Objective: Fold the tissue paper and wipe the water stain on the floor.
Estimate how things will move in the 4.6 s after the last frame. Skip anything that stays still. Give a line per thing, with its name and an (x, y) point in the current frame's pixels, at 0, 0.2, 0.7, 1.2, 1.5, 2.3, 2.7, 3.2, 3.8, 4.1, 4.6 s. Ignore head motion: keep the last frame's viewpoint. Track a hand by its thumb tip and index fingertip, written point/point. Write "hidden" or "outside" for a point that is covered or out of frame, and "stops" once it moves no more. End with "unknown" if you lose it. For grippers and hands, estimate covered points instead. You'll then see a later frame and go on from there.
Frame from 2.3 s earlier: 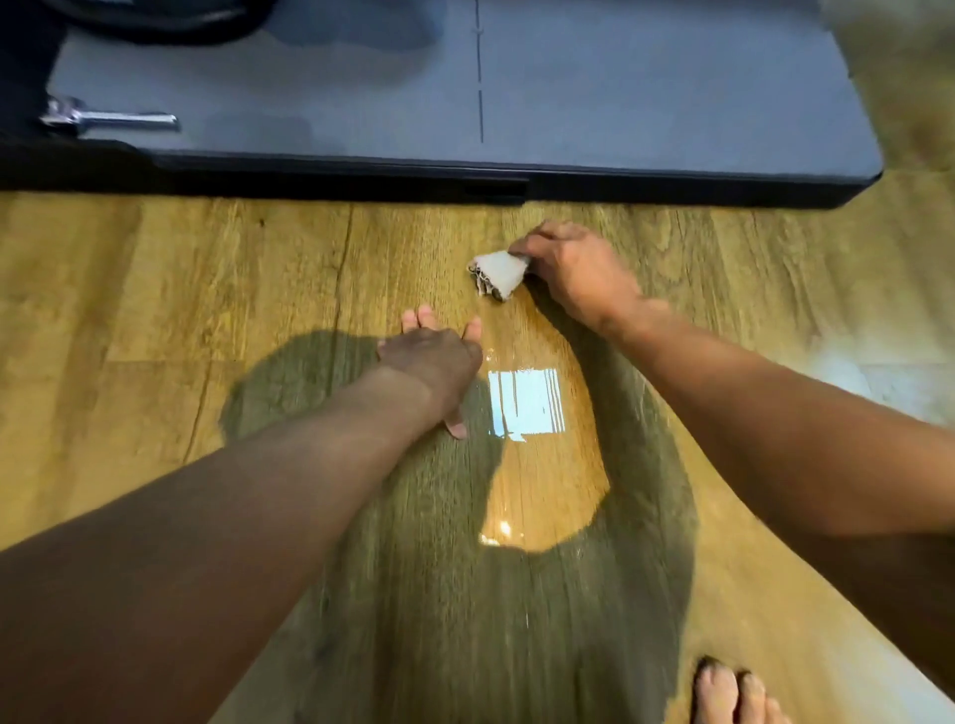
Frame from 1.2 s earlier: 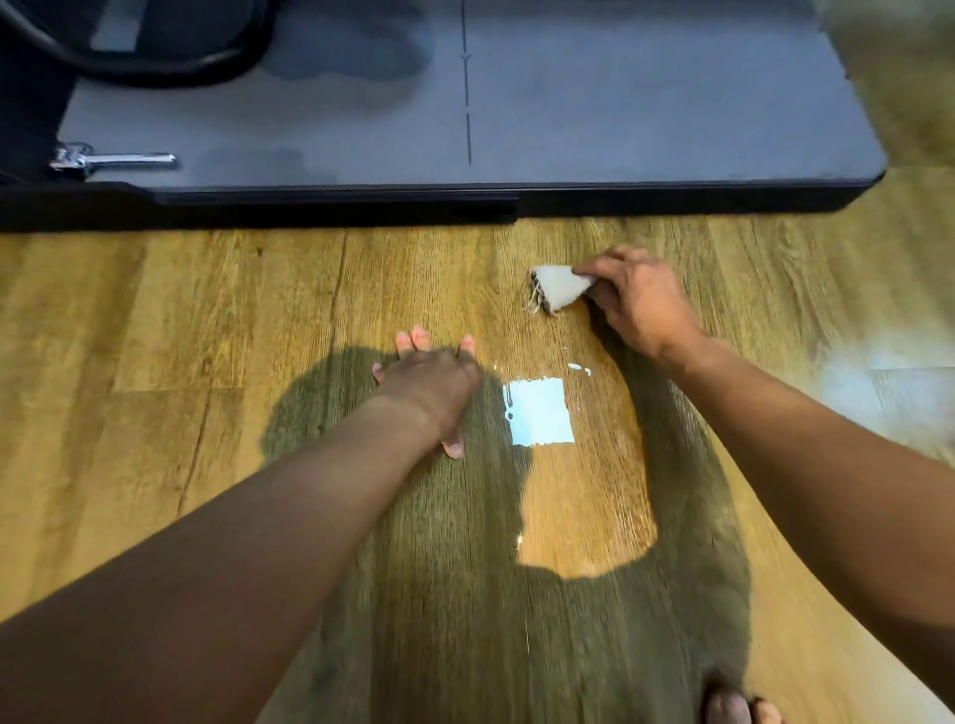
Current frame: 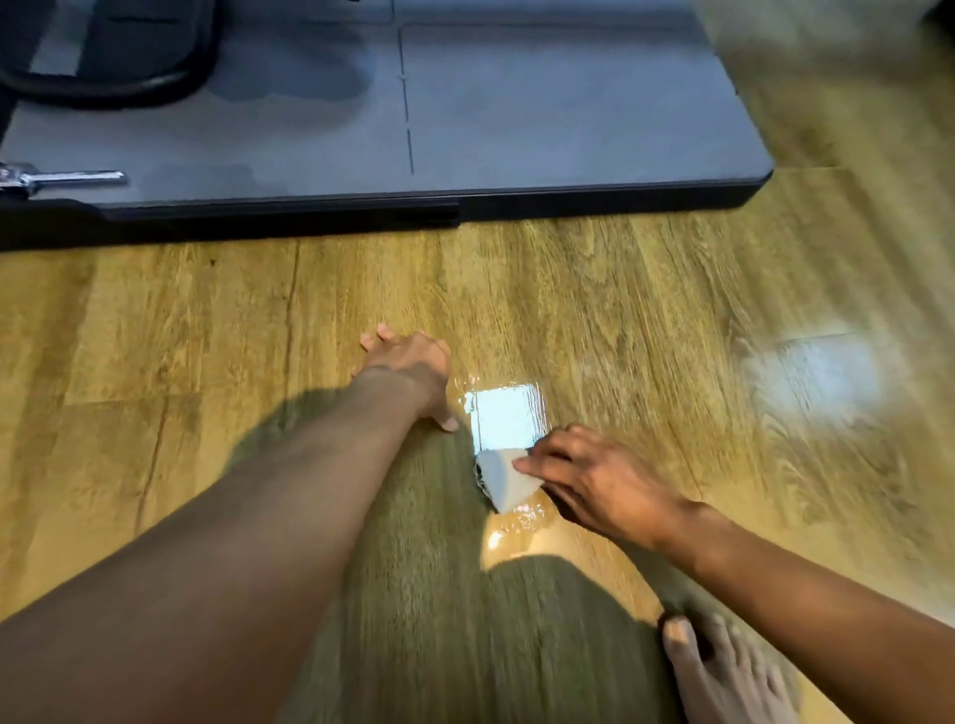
folded white tissue paper: (504, 478) (496, 386) (478, 346) (541, 232) (527, 330) (553, 451) (562, 476) (525, 277) (565, 293) (585, 280) (586, 425)
left hand: (448, 428)/(425, 333) (450, 432)/(438, 314) (429, 418)/(443, 328) (436, 427)/(440, 313) (437, 430)/(439, 315) (435, 427)/(464, 315) (493, 424)/(499, 312) (495, 421)/(496, 315) (492, 413)/(496, 304) (499, 415)/(499, 304) (495, 426)/(489, 351)
right hand: (541, 483)/(517, 463) (527, 378)/(511, 364) (500, 323)/(481, 311) (566, 228)/(558, 216) (560, 315)/(545, 300) (592, 461)/(569, 445) (604, 490)/(582, 471) (549, 264)/(532, 248) (601, 297)/(583, 280) (612, 307)/(599, 290) (623, 432)/(602, 417)

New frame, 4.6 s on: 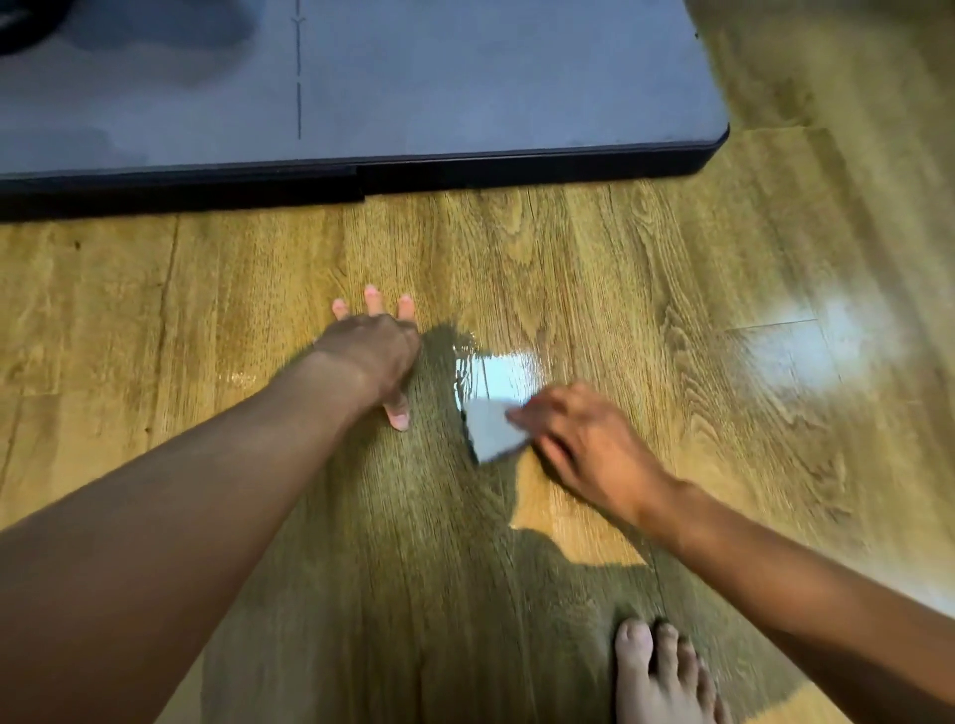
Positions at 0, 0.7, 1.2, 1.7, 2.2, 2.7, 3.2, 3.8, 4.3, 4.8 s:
folded white tissue paper: (492, 428) (509, 425) (548, 196) (542, 251) (543, 310) (558, 387) (550, 298) (559, 250) (578, 298) (581, 294)
left hand: (393, 428)/(397, 343) (444, 416)/(408, 327) (448, 413)/(405, 290) (447, 411)/(405, 286) (449, 414)/(406, 300) (448, 415)/(407, 287) (489, 377)/(485, 249) (492, 376)/(472, 250) (490, 380)/(471, 253) (487, 383)/(475, 253)
right hand: (532, 437)/(511, 419) (525, 409)/(517, 400) (573, 189)/(569, 178) (570, 251)/(558, 233) (580, 306)/(568, 289) (601, 402)/(587, 380) (586, 292)/(574, 271) (593, 255)/(581, 240) (616, 276)/(600, 261) (614, 288)/(601, 276)

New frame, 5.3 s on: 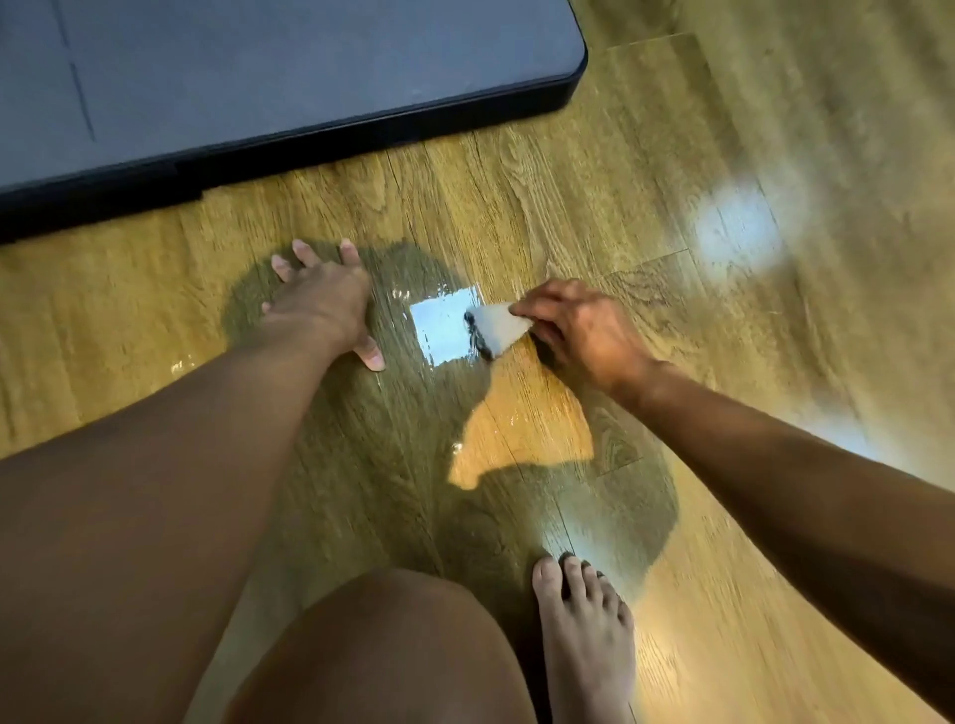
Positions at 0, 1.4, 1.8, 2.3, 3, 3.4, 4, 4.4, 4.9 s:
folded white tissue paper: (497, 327) (510, 263) (497, 210) (508, 142) (550, 307) (583, 334) (616, 413) (604, 397) (570, 123)
left hand: (378, 373)/(344, 236) (378, 370)/(342, 230) (377, 369)/(340, 229) (374, 369)/(342, 230) (376, 372)/(342, 233) (375, 370)/(343, 231) (485, 327)/(459, 209) stops
right hand: (534, 331)/(513, 314) (544, 260)/(528, 242) (527, 194)/(513, 177) (537, 133)/(524, 116) (588, 289)/(566, 277) (621, 340)/(602, 326) (642, 377)/(618, 364) (639, 383)/(618, 361) (595, 116)/(587, 105)

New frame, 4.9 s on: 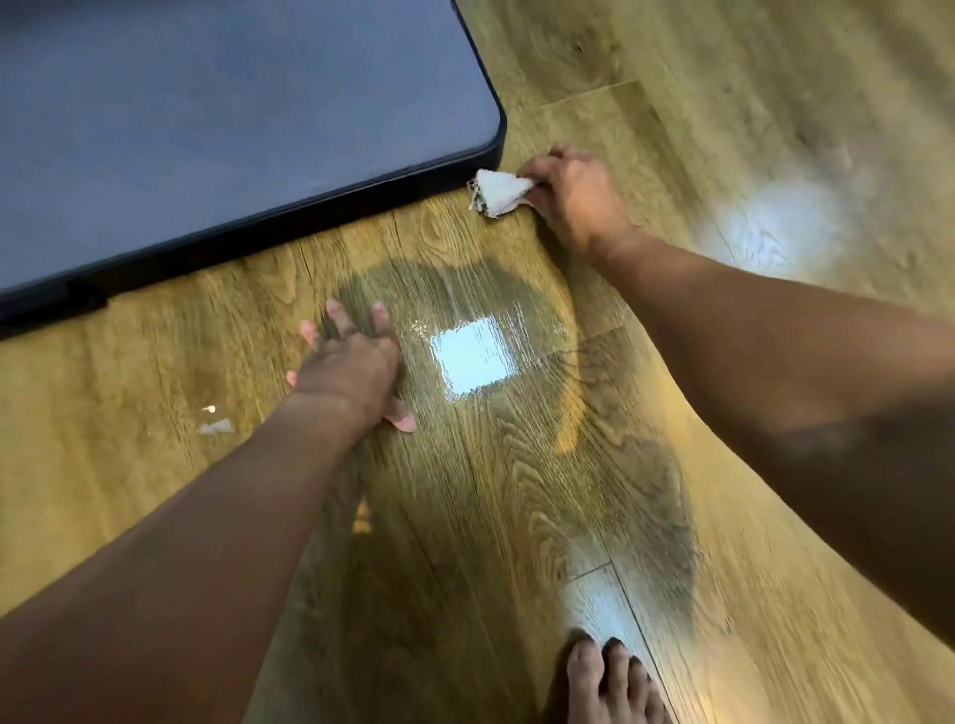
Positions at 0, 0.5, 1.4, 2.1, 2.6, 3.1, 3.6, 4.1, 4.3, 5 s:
folded white tissue paper: (500, 191) (521, 226) (564, 384) (595, 479) (611, 412) (558, 437) (541, 416) (527, 340) (537, 246) (454, 260)
right hand: (524, 183)/(518, 170) (548, 229)/(532, 205) (601, 383)/(579, 358) (629, 491)/(611, 468) (606, 465)/(633, 397) (583, 496)/(550, 440) (583, 453)/(540, 419) (564, 344)/(532, 308) (555, 284)/(541, 249) (484, 270)/(458, 249)

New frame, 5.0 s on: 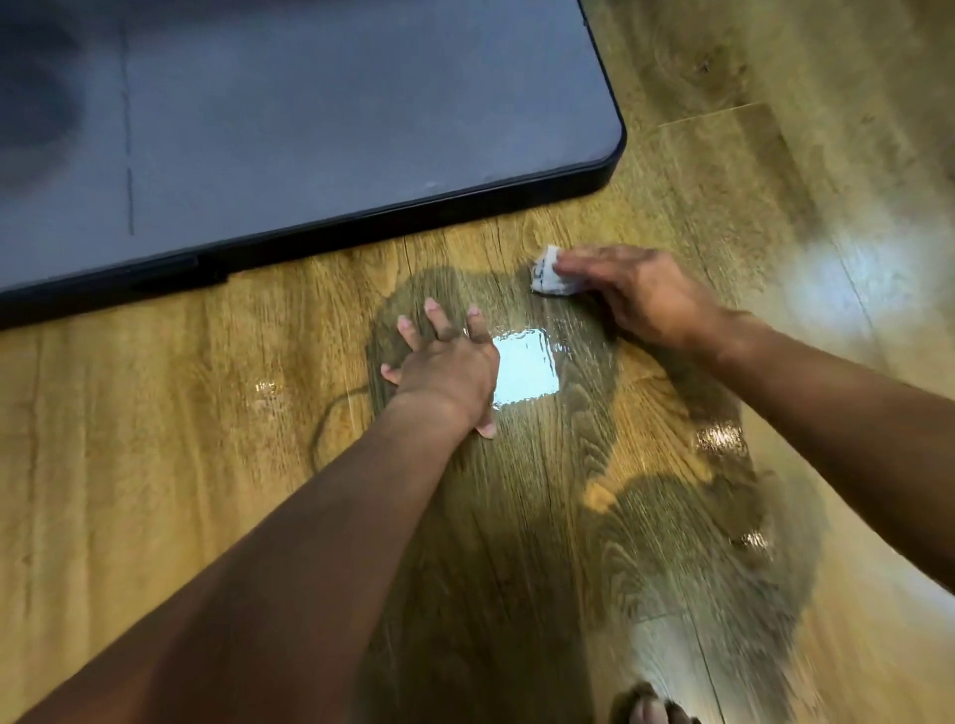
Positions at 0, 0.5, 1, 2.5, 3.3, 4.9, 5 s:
folded white tissue paper: (555, 272) (523, 280) (530, 364) (486, 486) (434, 439) (360, 362) (374, 464)
left hand: (490, 428)/(469, 302) (487, 429)/(470, 302) (490, 426)/(475, 307) (346, 517)/(331, 357) (351, 509)/(328, 356) (240, 581)/(230, 433) (241, 576)/(229, 433)
right hand: (586, 285)/(560, 261) (559, 276)/(532, 258) (557, 377)/(525, 354) (544, 516)/(494, 497) (453, 458)/(434, 422) (397, 402)/(369, 378) (416, 496)/(386, 473)

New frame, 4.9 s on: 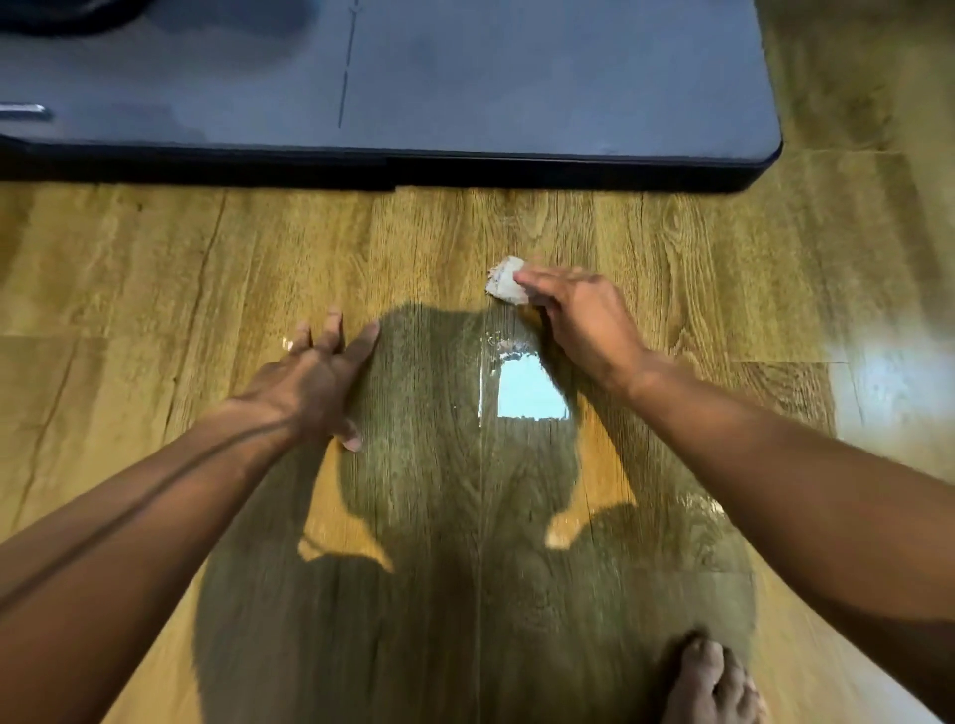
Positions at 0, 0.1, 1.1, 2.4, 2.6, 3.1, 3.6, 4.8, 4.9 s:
folded white tissue paper: (510, 281) (502, 371) (469, 562) (403, 425) (406, 365) (414, 264) (414, 214) (346, 352) (347, 314)
left hand: (354, 446)/(376, 316) (353, 444)/(374, 316) (352, 444)/(376, 317) (348, 455)/(323, 327) (346, 455)/(329, 322) (302, 436)/(312, 320) (304, 436)/(307, 318) (269, 468)/(247, 330) (245, 481)/(243, 337)
right hand: (532, 324)/(512, 298) (533, 408)/(511, 381) (513, 562)/(471, 554) (458, 445)/(421, 430) (450, 359)/(422, 345) (443, 267)/(423, 251) (441, 215)/(423, 206) (380, 343)/(356, 331) (390, 324)/(363, 304)

